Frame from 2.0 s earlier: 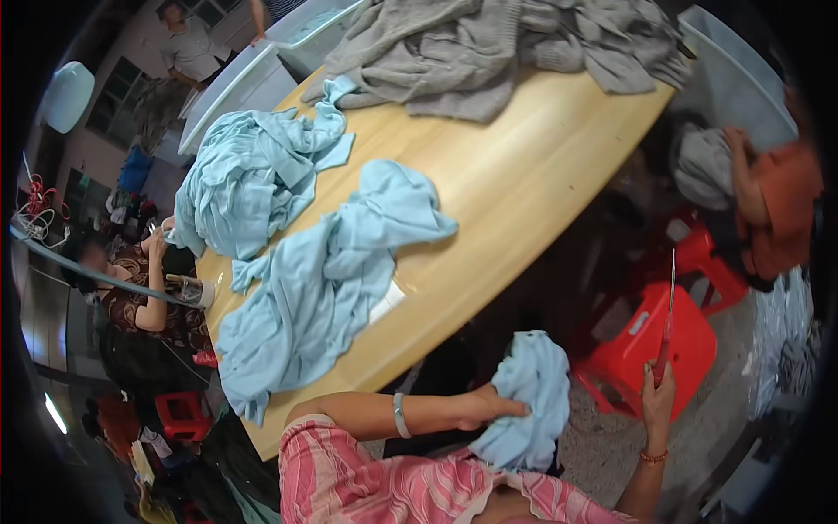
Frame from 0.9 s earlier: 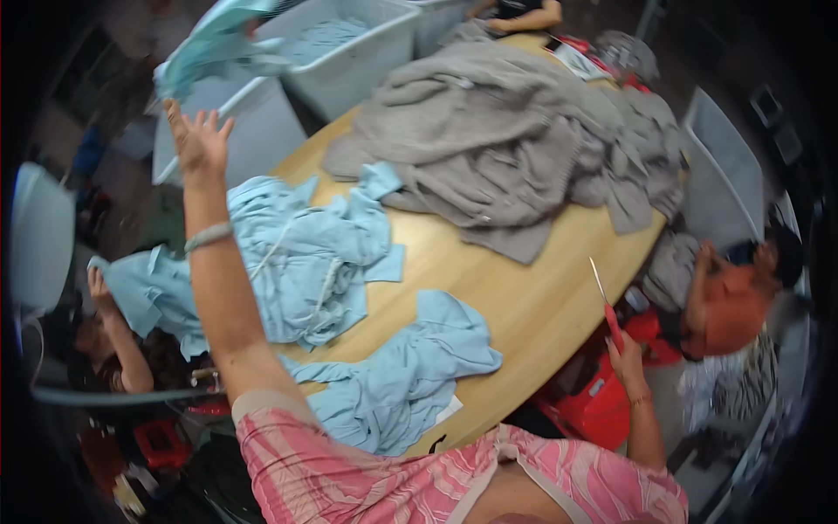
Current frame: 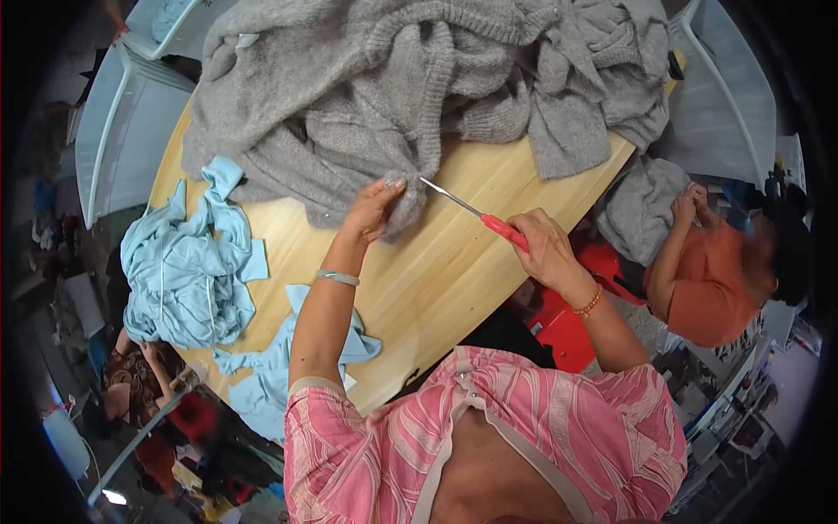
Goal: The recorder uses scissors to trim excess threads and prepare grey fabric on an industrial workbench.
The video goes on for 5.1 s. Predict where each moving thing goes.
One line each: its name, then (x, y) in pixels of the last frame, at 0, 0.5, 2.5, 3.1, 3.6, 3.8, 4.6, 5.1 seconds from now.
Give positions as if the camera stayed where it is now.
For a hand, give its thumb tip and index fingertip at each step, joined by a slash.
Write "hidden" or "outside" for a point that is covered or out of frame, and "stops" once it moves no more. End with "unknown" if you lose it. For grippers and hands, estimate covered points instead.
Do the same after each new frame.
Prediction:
red-handled scissors: (484, 219) (487, 245) outside hidden hidden hidden outside outside
grey knit cardigan: (360, 164) (372, 151) (299, 237) (349, 146) (349, 146) (349, 146) (311, 164) (339, 218)
grey knit cardigan: (321, 52) (321, 52) (321, 52) outside outside outside outside (444, 23)
left hand: (400, 180)/(407, 180) (400, 176)/(411, 172) (291, 467)/(296, 444) (310, 254)/(293, 248) (377, 80)/(354, 62) (290, 155)/(292, 147) (252, 220)/(246, 194) (391, 329)/(384, 325)
right hand: (518, 235)/(514, 219) (526, 264)/(529, 252) (460, 35)/(478, 19) outside unknown

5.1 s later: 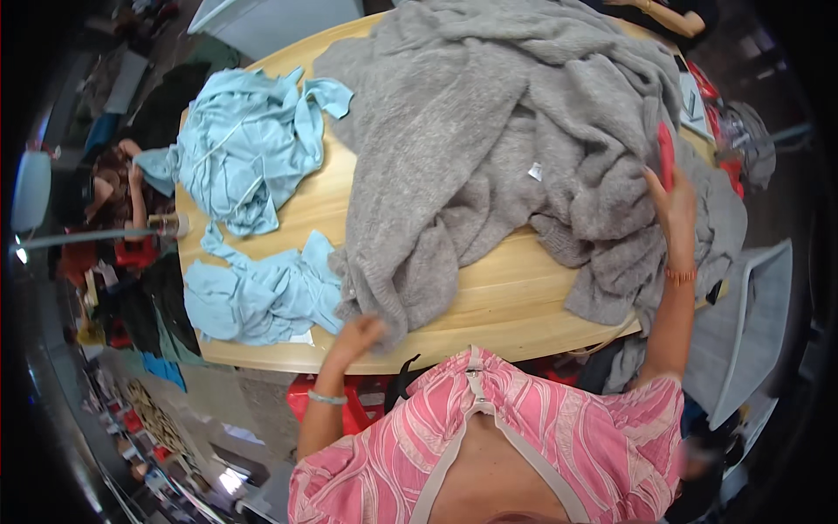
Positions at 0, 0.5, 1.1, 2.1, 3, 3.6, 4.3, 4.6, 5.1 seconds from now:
red-handled scissors: (665, 147) (522, 228) (460, 254) (479, 254) (507, 220) (633, 265) (611, 247) (601, 268) (606, 307)
grey knit cardigan: (406, 216) (406, 220) (410, 220) (418, 207) (253, 146) stops
grey knit cardigan: (596, 157) (593, 143) (593, 143) (593, 143) (593, 143) (593, 143) (487, 208) (515, 231) (534, 235)
left hand: (376, 325)/(370, 317) (387, 233)/(371, 213) (395, 180)/(386, 165) (407, 296)/(403, 270) (224, 122)/(216, 117) (612, 182)/(649, 160) (369, 257)/(374, 249) (492, 282)/(499, 270) (602, 237)/(625, 227)
right hand: (648, 172)/(664, 173) (534, 265)/(542, 250) (479, 285)/(482, 267) (499, 280)/(496, 264) (513, 253)/(523, 239) (617, 292)/(626, 281) (611, 278)/(618, 269) (597, 298)/(604, 292) (599, 333)/(607, 330)

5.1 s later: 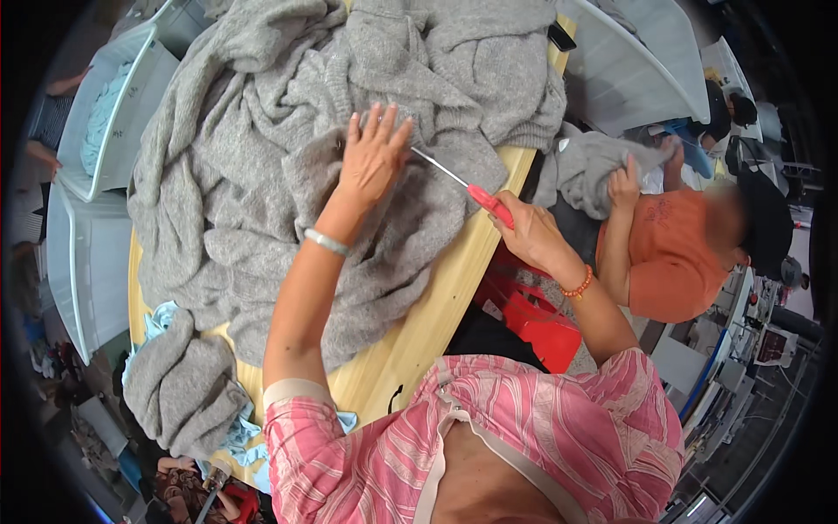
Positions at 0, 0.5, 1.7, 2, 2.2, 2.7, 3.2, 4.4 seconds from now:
red-handled scissors: (473, 190) (412, 178) (431, 254) (423, 286) (442, 321) (428, 304) (406, 277) (398, 284)
grey knit cardigan: (354, 223) (357, 227) (323, 338) (318, 341) (321, 320) (319, 334) (316, 323) (330, 327)
left hand: (398, 149)/(400, 116) (414, 169)/(414, 137) (357, 432)/(344, 421) (370, 306)/(349, 296) (368, 285)/(363, 279) (356, 297)/(333, 293) (356, 280)/(357, 279) (377, 319)/(379, 307)
right hand: (496, 216)/(501, 203) (450, 195)/(460, 183) (460, 270)/(464, 256) (455, 299)/(459, 287) (471, 327)/(477, 315) (467, 313)/(460, 297) (444, 293)/(446, 278) (432, 278)/(433, 262)

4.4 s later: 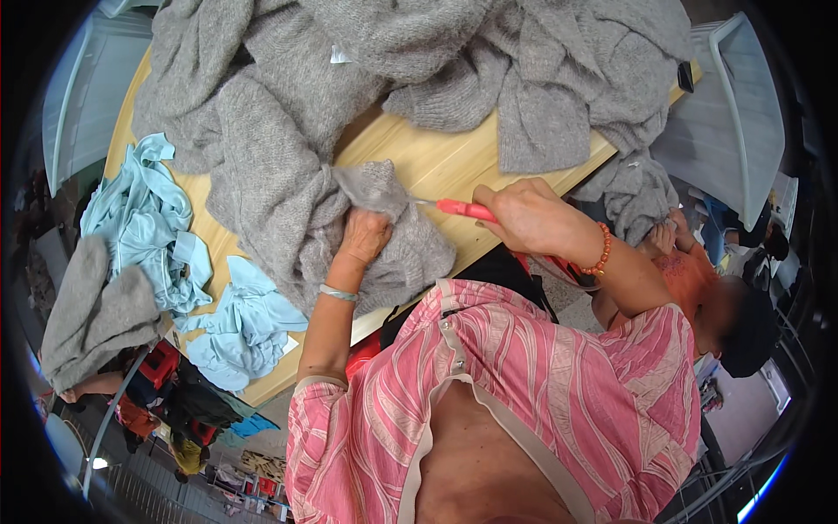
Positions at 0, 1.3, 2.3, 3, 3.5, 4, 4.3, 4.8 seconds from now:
red-handled scissors: (445, 206) (477, 190) (423, 151) (562, 107) (580, 57) (543, 103) (549, 127) (512, 133)
grey knit cardigan: (334, 216) (324, 223) (145, 257) (137, 261) stops
grey knit cardigan: hidden (147, 30) (147, 30) outside outside outside outside outside
left hand: (382, 223)/(390, 212) (398, 272)/(372, 243) (94, 262)/(78, 274) outside (339, 200)/(341, 175) (406, 119)/(422, 62) (387, 89)/(403, 62) (354, 24)/(376, 19)
right hand: (486, 216)/(495, 202) (508, 210)/(510, 194) (447, 184)/(458, 167) (561, 134)/(567, 147) (572, 84)/(566, 99) (559, 130)/(568, 124) (561, 156)/(575, 144) (546, 169)/(555, 153)

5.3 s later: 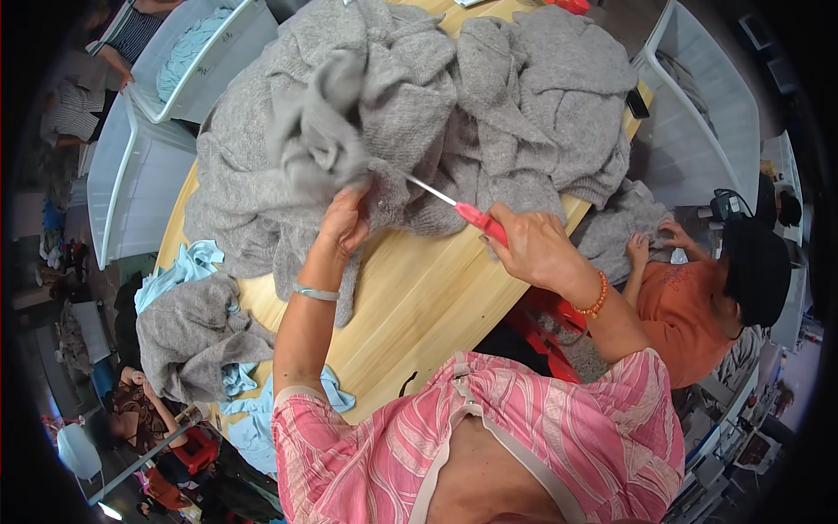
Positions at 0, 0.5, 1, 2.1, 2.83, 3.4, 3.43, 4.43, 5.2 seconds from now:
red-handled scissors: (461, 208) (454, 260) (458, 231) (457, 254) (478, 223) (507, 188) (510, 186) (473, 230) (430, 212)
grey knit cardigan: (354, 124) (357, 137) (355, 143) (330, 149) (342, 130) (345, 91) (347, 90) (351, 134) (350, 140)
left hand: (361, 177)/(373, 172) (342, 184)/(355, 176) (326, 195)/(334, 184) (278, 206)/(294, 196) (349, 211)/(350, 221) (327, 92)/(324, 91) (352, 121)/(348, 119) (358, 194)/(355, 189) (341, 187)/(343, 177)
right hand: (494, 238)/(505, 223) (487, 279)/(496, 261) (482, 251)/(488, 237) (482, 272)/(487, 255) (500, 240)/(504, 229) (519, 209)/(522, 193) (520, 208)/(524, 192) (499, 251)/(501, 233) (461, 242)/(465, 220)

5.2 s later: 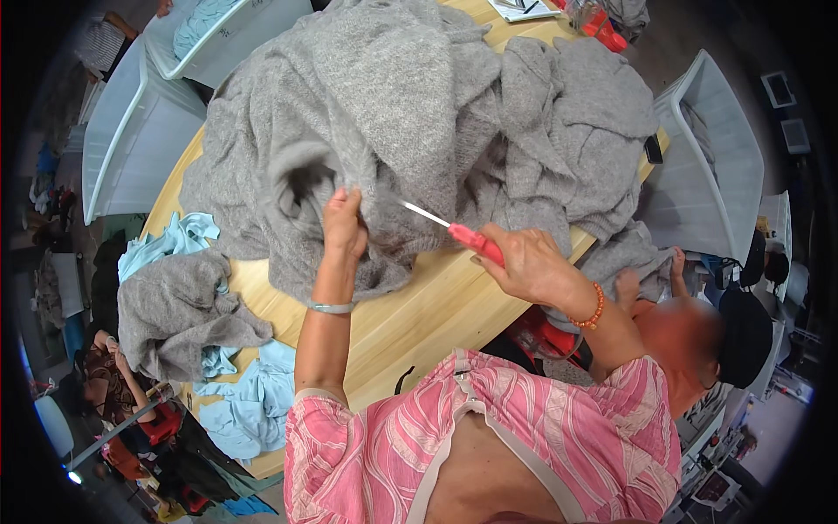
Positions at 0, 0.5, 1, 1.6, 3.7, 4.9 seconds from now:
red-handled scissors: (454, 229) (490, 253) (422, 292) hidden (429, 345) (415, 301)
grey knit cardigan: (380, 138) (336, 158) (322, 283) (659, 107) (599, 114) (599, 114)
grey knit cardigan: hidden hidden (441, 60) (441, 60) (346, 258) (378, 285)
left hand: (361, 185)/(364, 175) (279, 237)/(275, 237) (254, 357)/(233, 359) (616, 196)/(609, 175) (250, 327)/(274, 315) (403, 364)/(382, 344)
right hand: (480, 264)/(487, 243) (510, 281)/(509, 260) (458, 299)/(451, 283) (677, 161)/(680, 133) (450, 370)/(415, 313) (434, 321)/(432, 295)

